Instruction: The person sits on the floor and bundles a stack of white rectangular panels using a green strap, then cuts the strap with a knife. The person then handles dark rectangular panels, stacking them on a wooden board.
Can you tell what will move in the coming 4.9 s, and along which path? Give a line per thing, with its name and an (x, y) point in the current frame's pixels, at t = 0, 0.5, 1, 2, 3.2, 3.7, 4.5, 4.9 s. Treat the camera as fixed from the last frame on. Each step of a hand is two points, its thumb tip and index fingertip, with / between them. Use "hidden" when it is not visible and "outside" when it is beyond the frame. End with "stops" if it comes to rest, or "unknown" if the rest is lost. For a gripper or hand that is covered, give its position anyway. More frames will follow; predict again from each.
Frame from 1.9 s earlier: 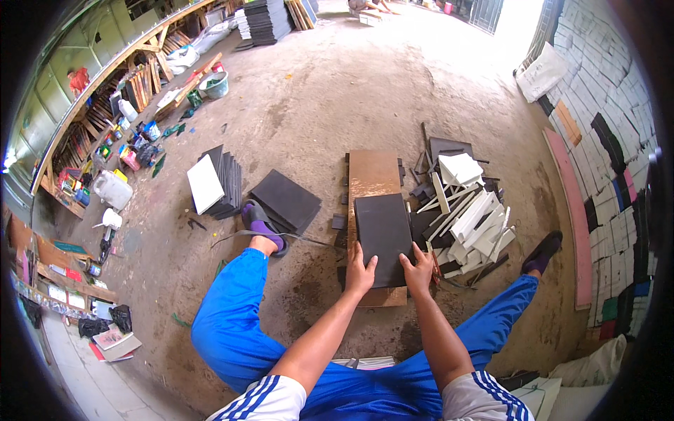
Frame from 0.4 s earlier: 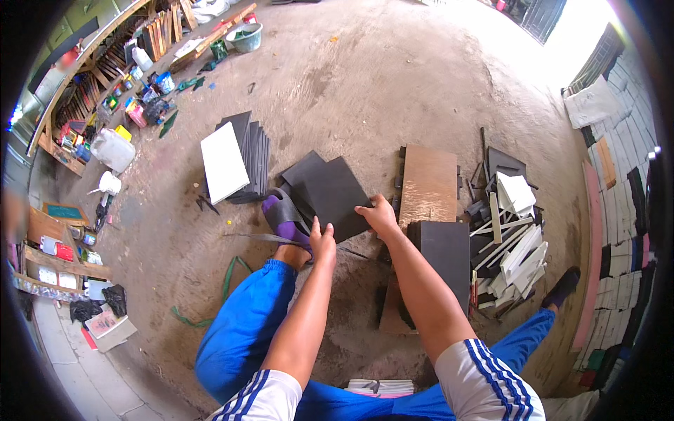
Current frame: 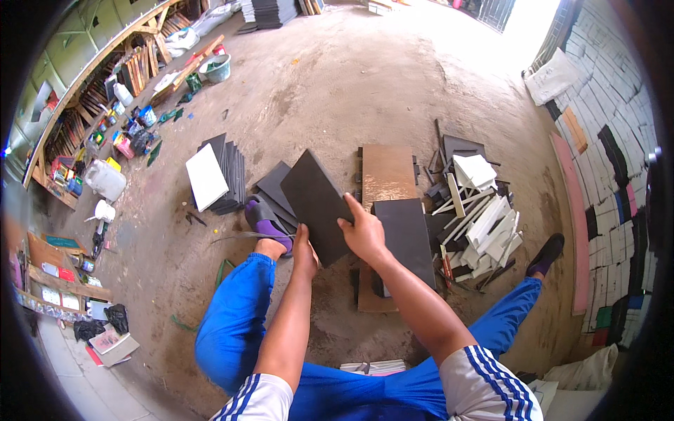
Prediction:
dark rectangular panel: (317, 206) (402, 240) (400, 242) (422, 243) hidden hidden hidden hidden
dark rectangular panel: (276, 185) (276, 185) (276, 185) (294, 191) (408, 244) stops
left hand: (303, 223)/(301, 216) (388, 256)/(373, 237) (391, 262)/(375, 243) (301, 218)/(291, 219) (392, 260)/(377, 240) (390, 260)/(375, 242) (303, 223)/(291, 224) (298, 220)/(285, 224)
right hand: (342, 221)/(348, 194) (419, 259)/(435, 243) (416, 264)/(434, 249) (324, 209)/(339, 192) (414, 246)/(433, 228) (412, 247)/(432, 231) (319, 224)/(327, 206) (316, 210)/(328, 198)

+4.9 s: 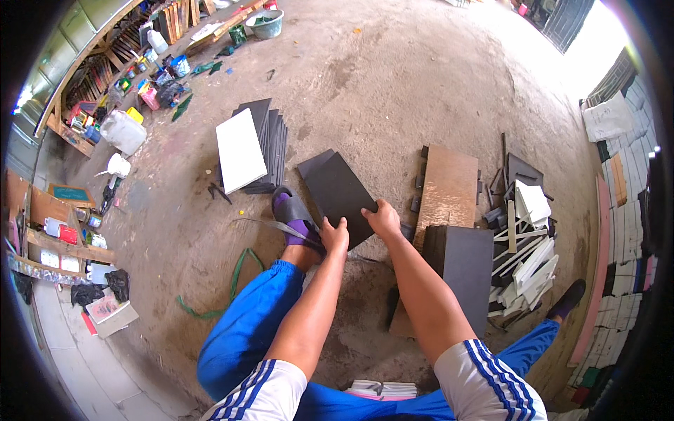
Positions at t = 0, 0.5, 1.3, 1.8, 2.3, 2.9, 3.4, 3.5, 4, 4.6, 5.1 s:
dark rectangular panel: (342, 198) (380, 198) (461, 277) (460, 279) (465, 283) (465, 283) (465, 283) (465, 283) (465, 283) hidden hidden
dark rectangular panel: (310, 168) (310, 168) (310, 168) (310, 168) (310, 168) (332, 189) (365, 161) (342, 177) (423, 207) (454, 264) (453, 267)
left hand: (340, 216)/(323, 216) (364, 215)/(364, 209) (433, 276)/(423, 255) (435, 278)/(423, 258) (394, 253)/(379, 241) (344, 216)/(321, 211) (328, 198)/(316, 203) (335, 195)/(338, 201) (406, 234)/(394, 210) (443, 289)/(430, 267) (440, 285)/(426, 264)
right hand: (364, 209)/(379, 197) (402, 230)/(417, 204) (467, 280)/(484, 264) (467, 282)/(482, 266) (426, 258)/(439, 241) (358, 226)/(373, 209) (373, 202)/(385, 187) (369, 217)/(378, 196) (450, 235)/(462, 216) (476, 288)/(488, 273) (471, 284)/(483, 270)

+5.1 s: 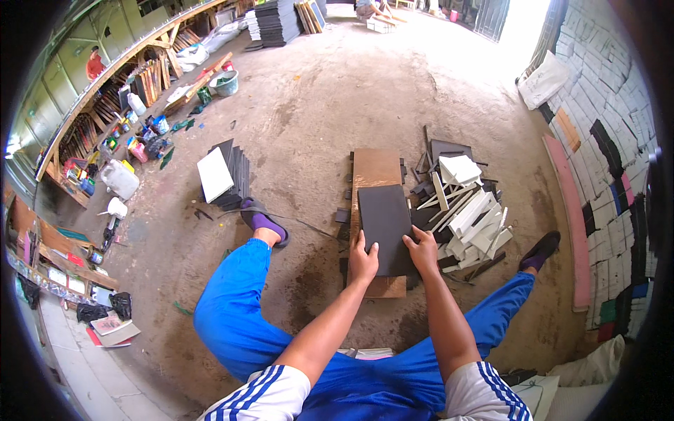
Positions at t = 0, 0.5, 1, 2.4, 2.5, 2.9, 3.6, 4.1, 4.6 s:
dark rectangular panel: hidden hidden hidden (220, 167) (220, 167) (224, 170) (254, 154) (287, 141) (388, 217)
white rectangular panel: (215, 175) (215, 175) (215, 175) (194, 187) (195, 188) (202, 187) (220, 182) (218, 174) (218, 174)
left hand: (376, 243)/(360, 230) (379, 242)/(365, 225) (352, 232)/(340, 221) (197, 217)/(198, 218) (197, 218)/(198, 219) (202, 217)/(203, 218) (216, 208)/(214, 211) (275, 148)/(272, 138) (379, 223)/(358, 206)
right hand: (405, 237)/(415, 225) (408, 233)/(419, 221) (371, 221)/(380, 206) (221, 195)/(232, 182) (222, 198)/(230, 183) (234, 194)/(236, 183) (274, 172)/(280, 163) (323, 173)/(327, 159) (403, 217)/(411, 204)

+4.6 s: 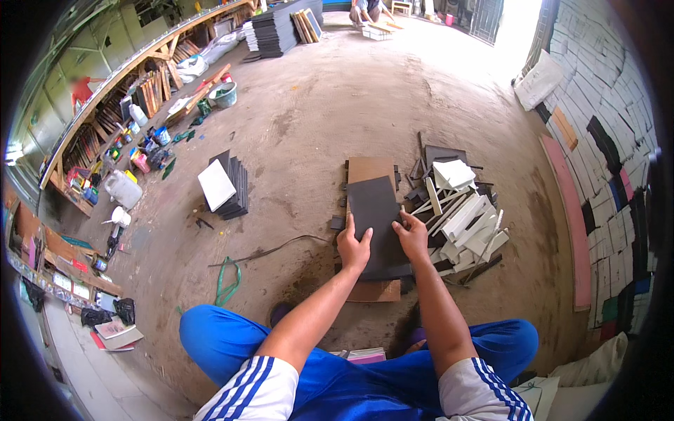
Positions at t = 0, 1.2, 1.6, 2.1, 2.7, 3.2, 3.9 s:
dark rectangular panel: (377, 223) (377, 238) stops
thin dark gray strap: (276, 247) (276, 247) (276, 247) (276, 247) (271, 267) (278, 262) (279, 263)
left hand: (369, 229)/(348, 213) (344, 244)/(360, 250) (339, 245)/(355, 251) (345, 257)/(352, 257) (340, 265)/(338, 262) stops
right hand: (393, 223)/(401, 210) (397, 237)/(389, 244) (408, 236)/(391, 244) (392, 251)/(389, 254) (393, 251)/(394, 249) (392, 250)/(393, 250) (401, 249)/(402, 255)

